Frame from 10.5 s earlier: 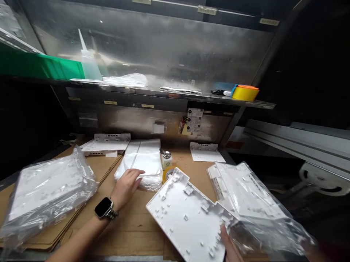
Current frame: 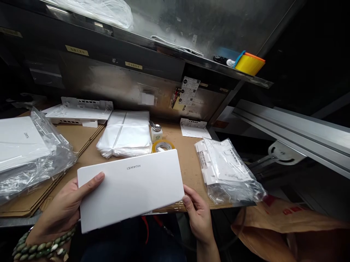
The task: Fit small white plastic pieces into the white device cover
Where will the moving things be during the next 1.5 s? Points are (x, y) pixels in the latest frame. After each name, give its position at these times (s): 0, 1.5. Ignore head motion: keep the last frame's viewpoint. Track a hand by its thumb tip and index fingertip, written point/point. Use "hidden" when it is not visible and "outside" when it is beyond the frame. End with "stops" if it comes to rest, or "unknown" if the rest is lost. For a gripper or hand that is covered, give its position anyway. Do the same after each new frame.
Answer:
white Huawei device cover: (131, 189) (87, 191)
left hand: (111, 172)/(111, 172) (55, 196)/(65, 187)
right hand: (183, 197)/(179, 186) (160, 125)/(158, 127)

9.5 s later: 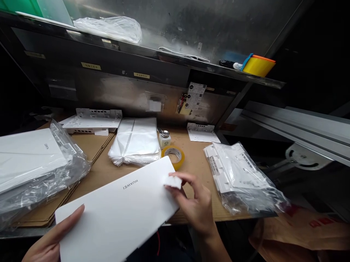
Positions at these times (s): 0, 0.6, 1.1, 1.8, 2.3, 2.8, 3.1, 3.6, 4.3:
white Huawei device cover: hidden hidden (128, 185) (139, 180) (136, 180) (140, 184) (145, 179) (143, 187) (144, 182)
small white wipe: (174, 182) (210, 177) (199, 169) (155, 195) (129, 198) (174, 174) (142, 194) (154, 189) (169, 183)
right hand: (175, 182)/(178, 172) (211, 173)/(208, 168) (197, 174)/(200, 165) (147, 191)/(144, 188) (144, 192)/(136, 190) (167, 171)/(163, 170) (153, 193)/(146, 191) (214, 153)/(215, 152) (162, 182)/(160, 176)

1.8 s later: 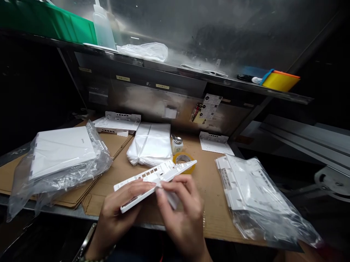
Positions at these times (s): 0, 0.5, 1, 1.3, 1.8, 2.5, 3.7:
small white wipe: (170, 196) (147, 194) (187, 179) (158, 192) (169, 190) (183, 187) (186, 187)
left hand: (142, 197)/(150, 190) (143, 198)/(152, 191) (145, 202)/(153, 195) (149, 201)/(157, 194) (148, 197)/(148, 191) (149, 197)/(153, 190) (148, 200)/(155, 194)
right hand: (162, 191)/(160, 187) (160, 191)/(154, 188) (181, 175)/(177, 174) (168, 193)/(162, 190) (228, 164)/(229, 164) (176, 185)/(175, 179) (176, 184)/(172, 181)

